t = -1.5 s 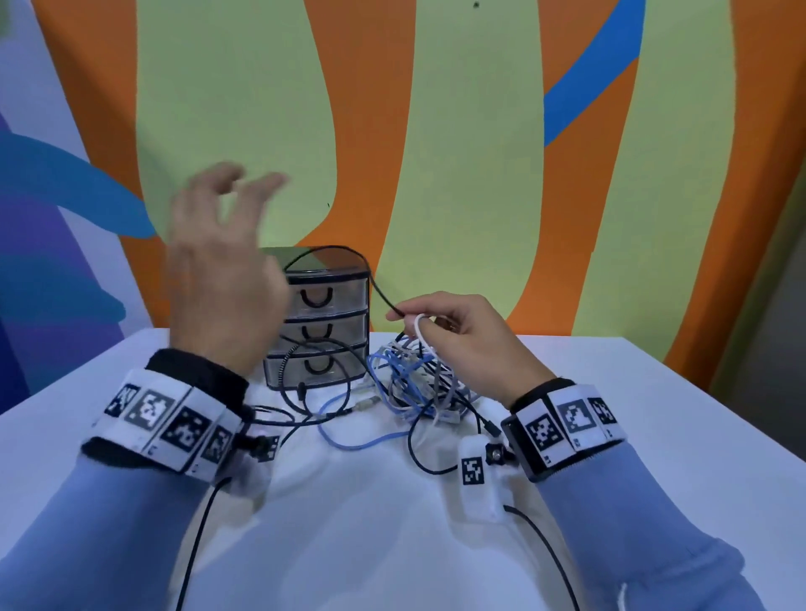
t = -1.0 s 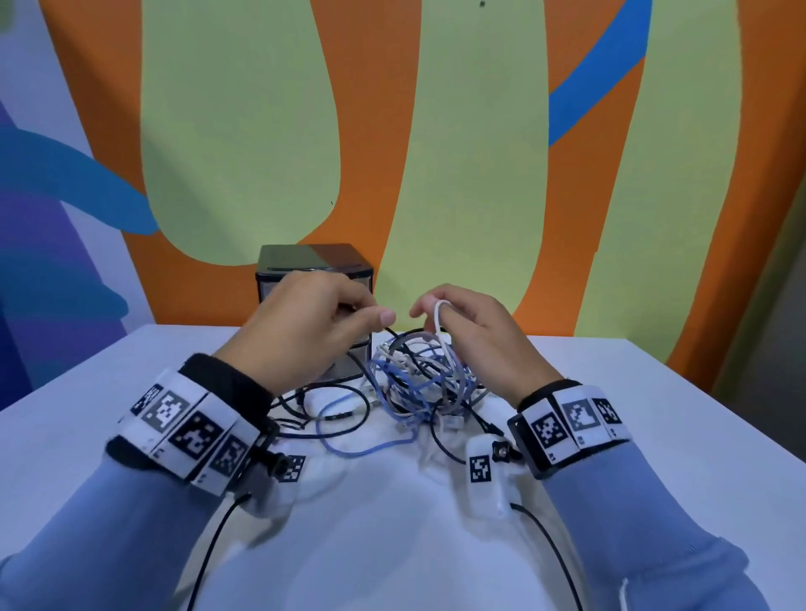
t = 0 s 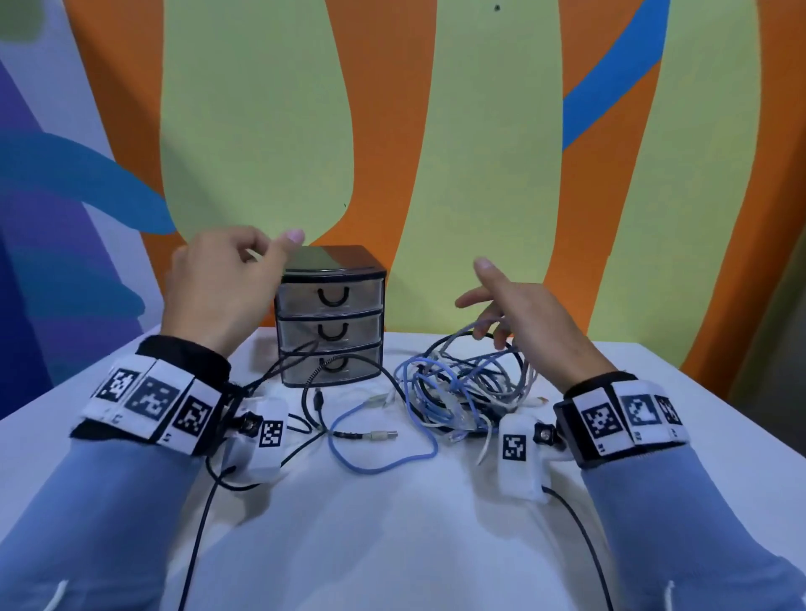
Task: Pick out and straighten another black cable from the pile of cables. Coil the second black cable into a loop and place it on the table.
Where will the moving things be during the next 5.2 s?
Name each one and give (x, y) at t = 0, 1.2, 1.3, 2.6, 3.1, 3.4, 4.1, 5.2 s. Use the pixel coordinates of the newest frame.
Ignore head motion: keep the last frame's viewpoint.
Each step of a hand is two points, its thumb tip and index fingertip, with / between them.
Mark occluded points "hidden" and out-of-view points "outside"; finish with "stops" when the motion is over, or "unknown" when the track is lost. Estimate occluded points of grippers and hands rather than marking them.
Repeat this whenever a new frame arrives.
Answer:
black USB cable: (271, 372) (378, 227) (301, 204) (386, 254) (447, 330) (443, 320) (361, 300) (407, 313)
left hand: (295, 224)/(282, 272) (334, 213)/(338, 224) (247, 183)/(251, 189) (362, 267)/(356, 286) (441, 359)/(402, 380) (429, 321)/(423, 337) (346, 273)/(319, 277) (391, 288)/(376, 300)
right hand: (483, 261)/(455, 306) (434, 398)/(414, 358) (442, 387)/(431, 384) (429, 262)/(406, 270) (470, 267)/(455, 254) (443, 286)/(439, 262) (398, 300)/(380, 336) (422, 307)/(399, 290)

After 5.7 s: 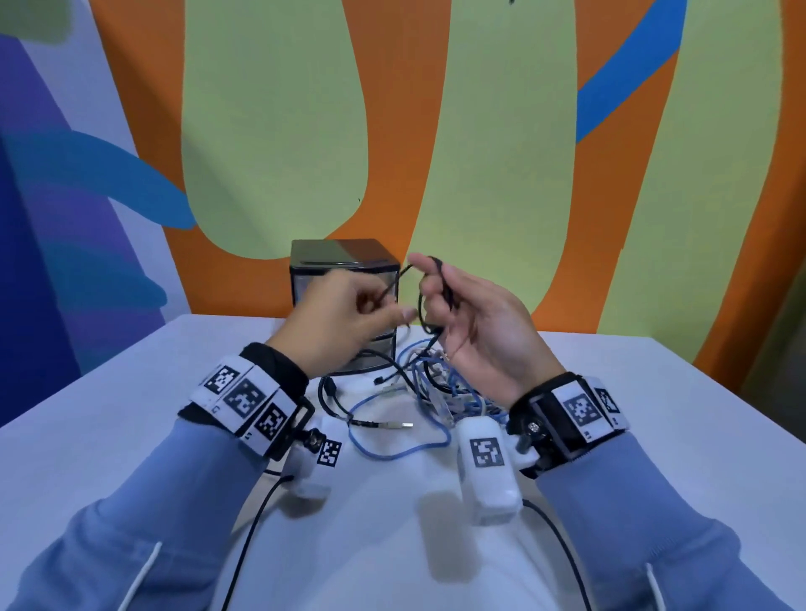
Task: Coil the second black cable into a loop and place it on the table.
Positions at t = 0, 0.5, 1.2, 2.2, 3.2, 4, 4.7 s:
black USB cable: (432, 296) (450, 305) (429, 278) (441, 292) (405, 308) (421, 298) (465, 288)
left hand: (416, 309)/(384, 327) (414, 311)/(412, 318) (390, 228)/(412, 263) (354, 255)/(352, 271) (371, 263)/(346, 263) (379, 273)/(390, 262) (433, 343)/(435, 320)
right hand: (448, 271)/(413, 264) (466, 273)/(446, 270) (415, 303)/(407, 320) (462, 267)/(456, 288) (418, 289)/(418, 314) (433, 285)/(410, 295) (473, 258)/(456, 249)

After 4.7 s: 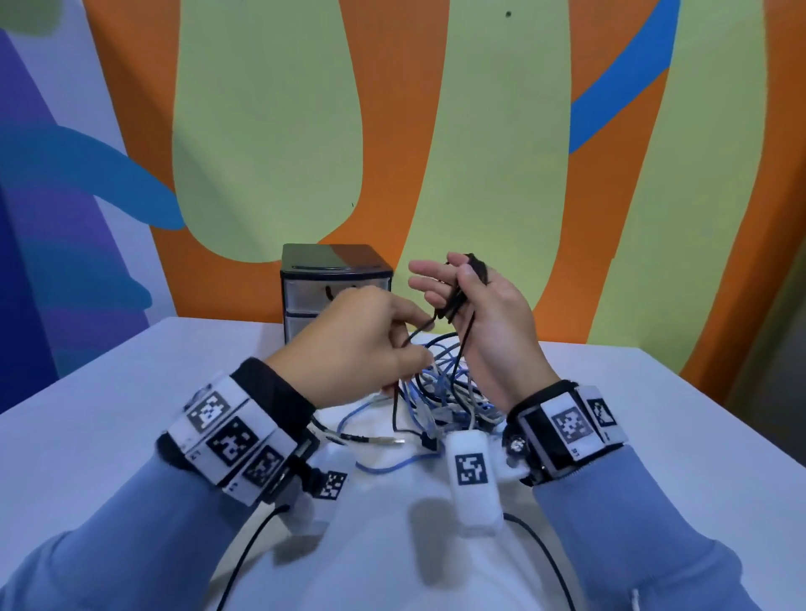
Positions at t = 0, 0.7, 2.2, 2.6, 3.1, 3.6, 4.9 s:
black USB cable: (458, 296) (404, 314) (415, 316) (379, 312) (411, 299) (401, 292) (411, 294)
left hand: (426, 351)/(428, 328) (388, 283)/(385, 273) (408, 310)/(413, 257) (369, 289)/(387, 248) (407, 286)/(395, 305) (375, 267)/(377, 290) (391, 276)/(394, 273)
right hand: (467, 266)/(451, 256) (420, 270)/(438, 313) (423, 267)/(418, 306) (399, 298)/(383, 303) (418, 286)/(403, 300) (409, 284)/(409, 303) (395, 316)/(416, 282)

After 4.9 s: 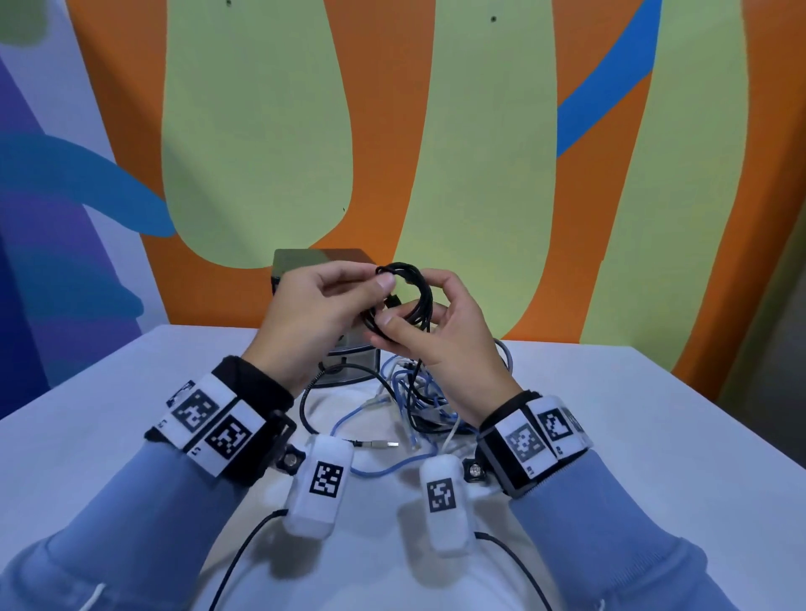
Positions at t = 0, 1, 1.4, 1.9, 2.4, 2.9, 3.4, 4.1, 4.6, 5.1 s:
black USB cable: (401, 297) (400, 282) (417, 265) (472, 236) (446, 274) (467, 276) (443, 298) (409, 322) (380, 321) (408, 325)
left hand: (381, 280)/(383, 277) (372, 277)/(373, 251) (413, 282)/(401, 289) (435, 325)/(439, 344) (376, 291)/(371, 286) (369, 267)/(373, 268) (388, 276)/(392, 281) (405, 319)/(399, 292) (372, 310)/(386, 293) (370, 280)/(374, 261)
right hand: (385, 320)/(406, 286) (402, 316)/(399, 305) (450, 258)/(427, 266) (512, 233)/(496, 236) (476, 253)/(452, 253) (491, 259)/(475, 246) (474, 264)/(451, 257) (430, 273)/(434, 276) (399, 289)/(392, 273) (428, 286)/(421, 286)

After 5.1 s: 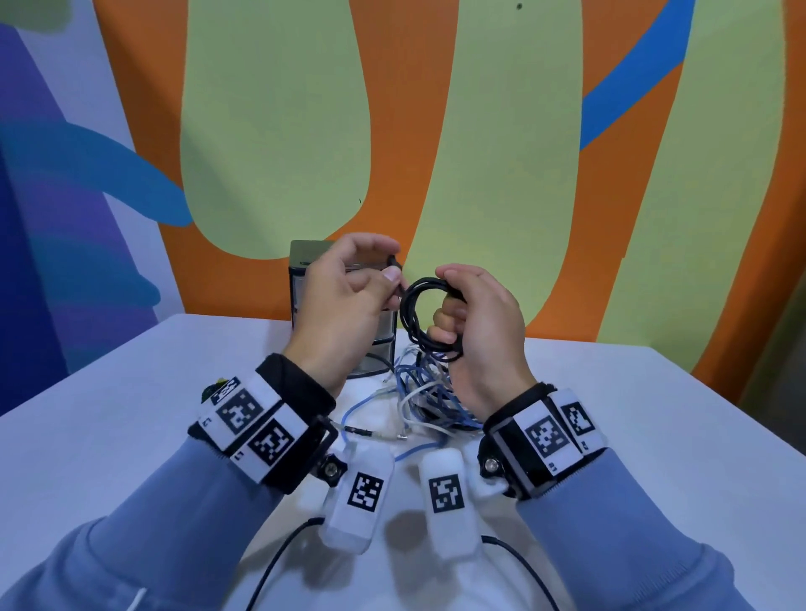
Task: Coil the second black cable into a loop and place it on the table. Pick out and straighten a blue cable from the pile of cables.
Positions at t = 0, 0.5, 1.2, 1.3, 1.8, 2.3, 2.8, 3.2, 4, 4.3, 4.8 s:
black USB cable: (431, 317) (418, 303) (205, 347) (206, 360) (202, 364) (195, 371) stops
tangle of blue, white and black cables: (431, 393) (431, 393) (454, 396) (455, 394) (467, 387) (465, 374) (467, 370) (471, 354) (447, 382) (445, 382) (453, 384)
left hand: (390, 272)/(394, 252) (398, 290)/(389, 259) (181, 340)/(165, 336) (183, 352)/(168, 351) (363, 320)/(343, 333) (432, 321)/(422, 330) (426, 288)/(423, 306) (394, 302)/(389, 312) (408, 319)/(398, 307) (379, 305)/(399, 307) (412, 315)/(384, 303)
right hand: (448, 279)/(442, 279) (453, 267)/(431, 269) (409, 376)/(420, 376) (415, 374)/(422, 375) (441, 348)/(450, 357) (460, 317)/(458, 327) (477, 316)/(474, 332) (512, 303)/(504, 309) (446, 338)/(448, 332) (452, 323)/(452, 321) (476, 329)/(474, 325)

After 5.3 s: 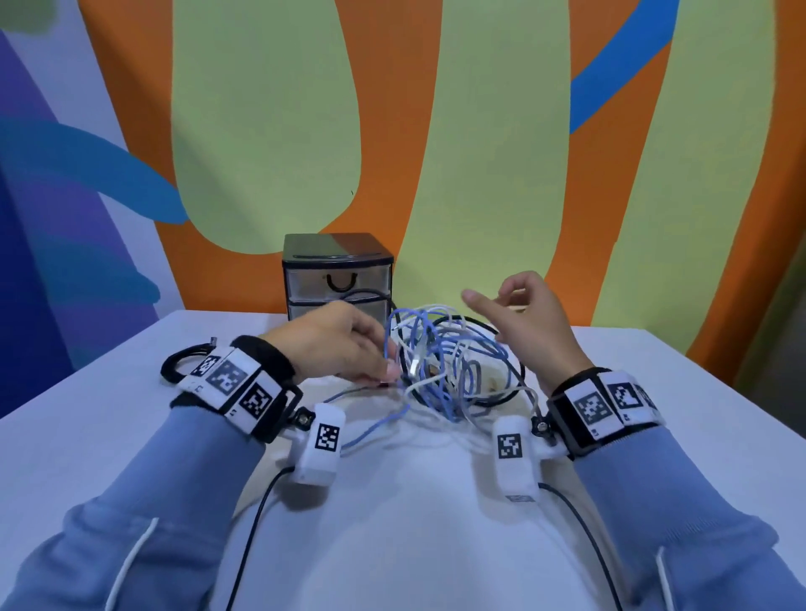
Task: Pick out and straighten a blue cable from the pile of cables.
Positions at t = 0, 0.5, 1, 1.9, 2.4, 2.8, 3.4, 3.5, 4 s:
tangle of blue, white and black cables: (447, 362) (428, 343) (430, 347) (433, 353) (451, 340) (449, 330) (457, 317) (463, 321) (470, 329)
left hand: (393, 374)/(387, 365) (396, 333)/(380, 313) (405, 313)/(402, 302) (416, 323)/(427, 325) (410, 347)/(425, 356) (445, 377)/(410, 373) (391, 333)/(377, 343) (373, 295)/(365, 309) (355, 281)/(345, 285)
right hand: (467, 288)/(496, 294) (458, 363)/(441, 356) (441, 348)/(425, 328) (447, 354)/(427, 296) (459, 327)/(450, 281) (460, 313)/(450, 279) (491, 297)/(482, 256) (497, 299)/(487, 263) (516, 319)/(494, 277)

